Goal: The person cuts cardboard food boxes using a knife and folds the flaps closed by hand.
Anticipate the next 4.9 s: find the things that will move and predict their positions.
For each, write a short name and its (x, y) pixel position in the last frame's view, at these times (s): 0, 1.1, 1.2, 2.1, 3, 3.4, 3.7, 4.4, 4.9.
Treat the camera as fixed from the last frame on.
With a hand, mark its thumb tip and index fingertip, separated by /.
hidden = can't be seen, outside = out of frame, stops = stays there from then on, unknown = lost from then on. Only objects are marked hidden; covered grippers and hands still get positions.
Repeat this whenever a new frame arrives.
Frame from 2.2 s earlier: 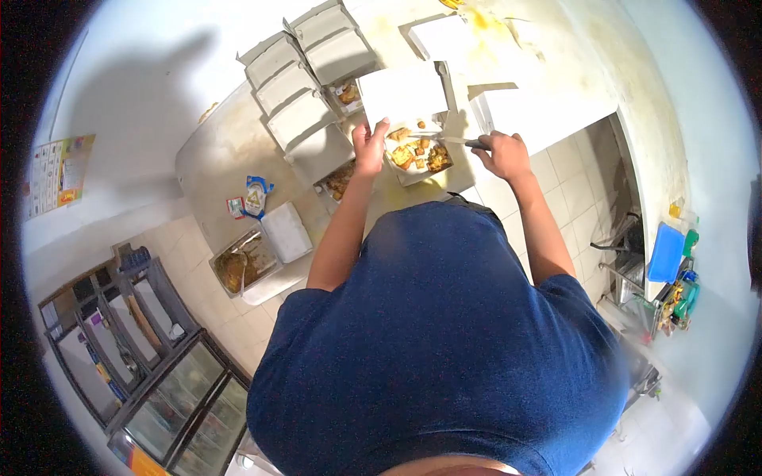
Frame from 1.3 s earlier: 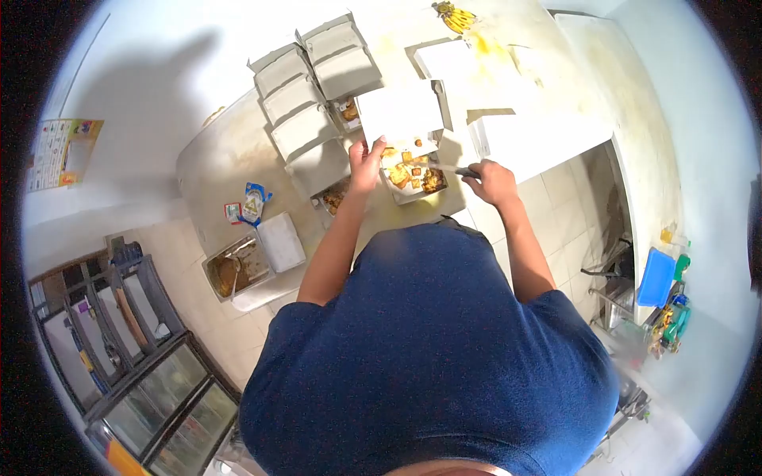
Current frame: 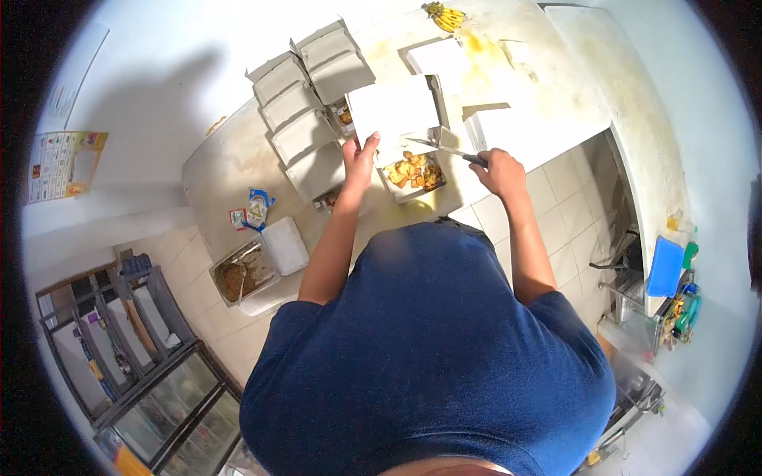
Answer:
black-handled kitchen knife: (454, 151) (460, 161) (472, 166) (467, 117) (452, 170) (453, 159) (447, 154) (457, 126) (444, 103)
white cardboard food box: (394, 117) (404, 115) (394, 112) (411, 158) (416, 211) (413, 207) (412, 207) (406, 184) (403, 173)
left hand: (376, 134)/(378, 131) (387, 128)/(386, 122) (378, 128)/(379, 126) (385, 157)/(387, 149) (376, 228)/(387, 205) (374, 211)/(386, 199) (383, 221)/(386, 202) (391, 190)/(386, 181) (383, 167)/(370, 148)
right hand: (474, 168)/(481, 162) (486, 174)/(489, 165) (489, 179)/(492, 170) (450, 146)/(454, 150) (457, 217)/(462, 208) (446, 209)/(458, 202) (445, 203)/(457, 197) (437, 172)/(454, 171) (429, 155)/(448, 155)

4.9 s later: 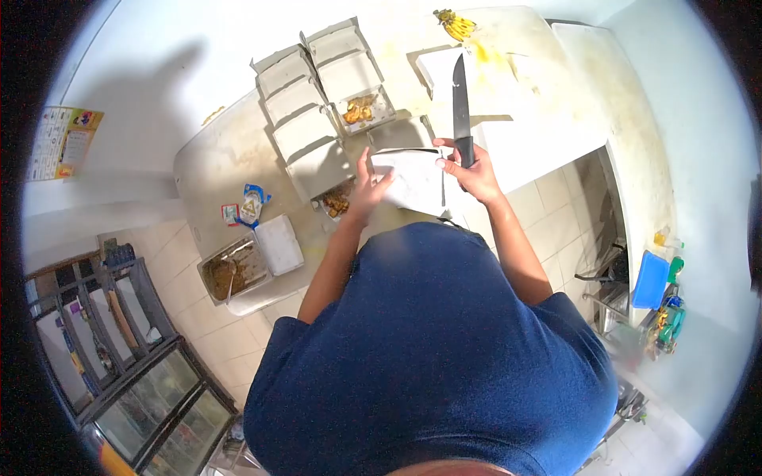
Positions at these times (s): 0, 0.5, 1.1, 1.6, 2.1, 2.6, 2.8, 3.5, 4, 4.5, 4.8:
black-handled kitchen knife: (461, 112) (452, 112) (442, 119) (485, 120) (499, 113) (486, 78) (508, 80) (535, 149) (521, 142) (485, 117) (491, 113)
white cardboard food box: (410, 178) (404, 175) (401, 173) (424, 165) (451, 110) (449, 60) stops
white cardboard food box: (511, 139) (511, 139) (511, 139) (511, 139) (511, 139) (511, 139) (511, 139) (501, 145) (460, 145) (449, 137) (439, 130)
left hand: (392, 170)/(377, 151) (410, 176)/(377, 141) (418, 174)/(374, 139) (395, 174)/(392, 150) (436, 148)/(446, 130) (421, 151)/(422, 120) (433, 152)/(433, 129) (491, 158)/(479, 154) (450, 175)/(421, 130) (435, 166)/(416, 137) (427, 164)/(398, 128)
right hand: (441, 162)/(460, 164) (431, 156)/(438, 155) (426, 166)/(431, 148) (457, 160)/(477, 160) (464, 113)/(474, 130) (459, 78)/(462, 89) (483, 89)/(490, 101) (514, 158)/(520, 167) (485, 153)/(498, 161) (442, 151)/(458, 154) (447, 146)/(457, 142)

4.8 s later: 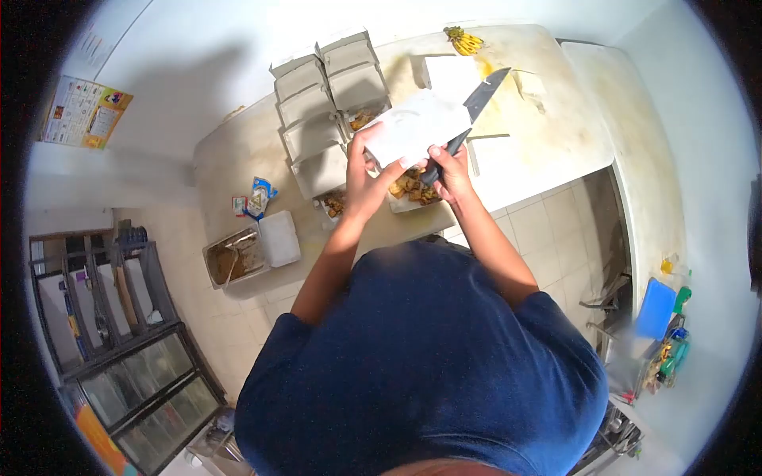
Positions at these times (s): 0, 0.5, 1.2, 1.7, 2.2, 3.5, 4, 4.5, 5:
black-handled kitchen knife: (472, 117) (468, 103) (460, 115) (446, 142) (458, 147) (450, 168) (452, 163) (456, 151) (457, 157)
white cardboard food box: (417, 130) (407, 123) (387, 132) (346, 140) (383, 139) (405, 148) (406, 137) (405, 135) (395, 134)
left hand: (404, 161)/(381, 129) (375, 142)/(363, 121) (311, 156)/(348, 147) (316, 155)/(330, 147) (352, 139)/(373, 143) (382, 150)/(383, 148) (385, 145)/(385, 145) (381, 138)/(383, 137) (375, 143)/(377, 138)
right hand: (427, 147)/(438, 144) (425, 142)/(424, 129) (430, 169)/(426, 149) (421, 174)/(435, 175) (435, 175)/(443, 173) (465, 180)/(477, 181) (464, 167)/(467, 164) (469, 158)/(473, 158) (472, 166)/(476, 163)

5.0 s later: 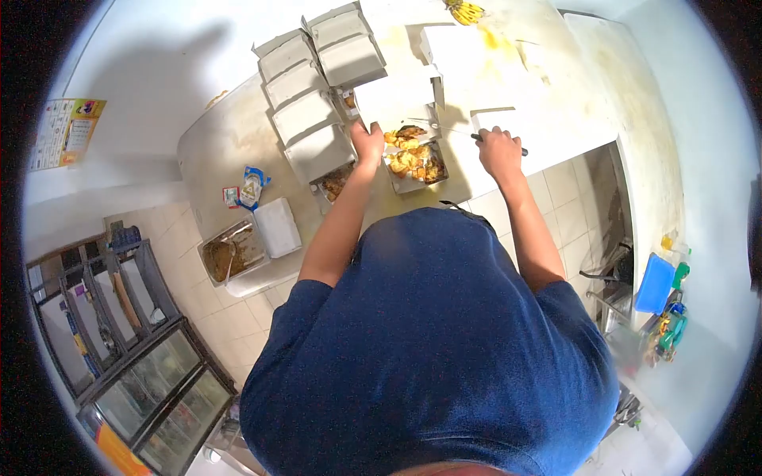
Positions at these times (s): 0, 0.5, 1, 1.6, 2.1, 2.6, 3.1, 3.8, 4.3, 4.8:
black-handled kitchen knife: (464, 134) (457, 142) (457, 156) (459, 155) (462, 149) (477, 153) (457, 158) (499, 141) (489, 138) (479, 180)
white cardboard food box: (396, 111) (402, 117) (406, 121) (414, 121) (415, 128) (411, 119) (394, 116) (424, 148) (422, 166) (426, 194)
left hand: (375, 121)/(377, 115) (383, 127)/(381, 125) (384, 131)/(384, 129) (389, 125)/(385, 121) (391, 124)/(385, 120) (382, 120)/(380, 113) (371, 122)/(368, 115) (405, 156)/(409, 152) (388, 154)/(391, 152) (389, 199)/(395, 187)
right hand: (481, 143)/(485, 140) (472, 149)/(474, 146) (469, 163)/(471, 158) (472, 163)/(474, 160) (480, 156)/(479, 157) (491, 163)/(491, 160) (478, 176)/(481, 168) (472, 142)/(475, 146) (464, 160)/(476, 162) (463, 208)/(473, 196)

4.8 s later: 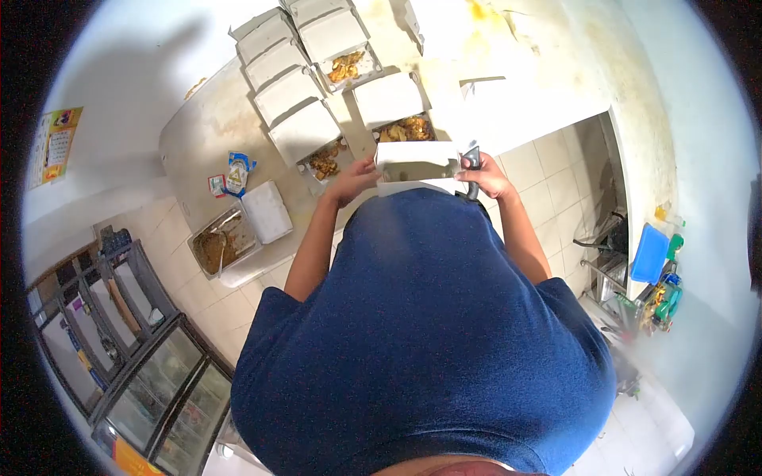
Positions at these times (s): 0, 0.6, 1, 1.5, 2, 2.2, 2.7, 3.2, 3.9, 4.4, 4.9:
black-handled kitchen knife: (473, 151) (472, 163) (467, 161) (465, 159) (472, 164) (476, 135) (507, 131) (534, 133) (504, 119) (508, 133) (468, 95)
white cardboard food box: (418, 167) (415, 173) (414, 174) (413, 175) (416, 172) (424, 160) (454, 124) (488, 126) (462, 122) (466, 138) (460, 143)
left hand: (380, 174)/(386, 161) (376, 176)/(381, 160) (377, 185)/(380, 168) (380, 192)/(378, 170) (395, 185)/(390, 163) (402, 172)/(397, 150) (414, 142)/(435, 127) (361, 102)/(342, 83) (352, 118)/(359, 98) (369, 133)/(367, 107) (363, 112)/(352, 97)
right hand: (457, 180)/(467, 168) (456, 171)/(456, 166) (455, 167)/(451, 163) (452, 166)/(451, 164) (451, 182)/(460, 170) (455, 172)/(460, 153) (488, 139)/(486, 139) (516, 142)/(514, 141) (492, 131)/(490, 133) (495, 145)/(494, 146) (458, 119)/(466, 115)

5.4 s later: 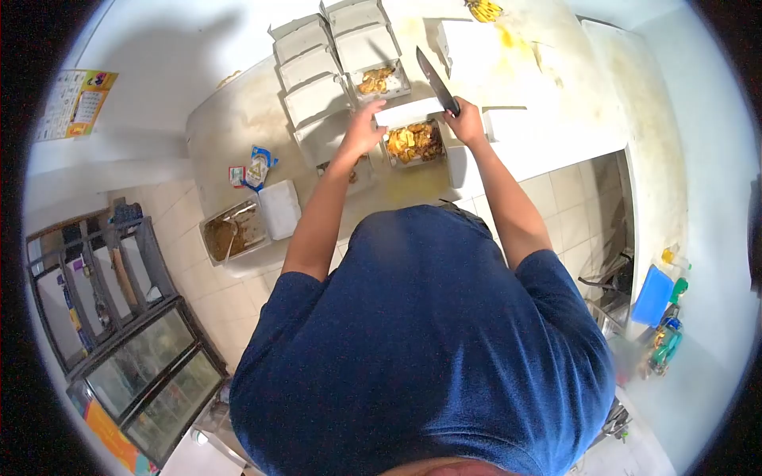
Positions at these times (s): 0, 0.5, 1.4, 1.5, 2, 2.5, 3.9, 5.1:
black-handled kitchen knife: (439, 87) (460, 122) (445, 117) (443, 115) (448, 116) (444, 119) (394, 156) (503, 165)
white cardboard box of fried food: (412, 134) (409, 140) (407, 127) (405, 127) (409, 126) (410, 131) (276, 215) (281, 212)
left hand: (386, 126)/(386, 106) (402, 171)/(402, 156) (396, 143)/(375, 134) (396, 142)/(377, 139) (399, 144)/(383, 139) (392, 153)/(384, 142) (293, 230)/(293, 226) (423, 178)/(416, 177)
right hand: (447, 112)/(451, 110) (458, 150)/(465, 149) (439, 140)/(447, 138) (438, 140)/(446, 138) (441, 140)/(446, 136) (438, 140)/(446, 139) (394, 188)/(391, 180) (485, 179)/(495, 182)

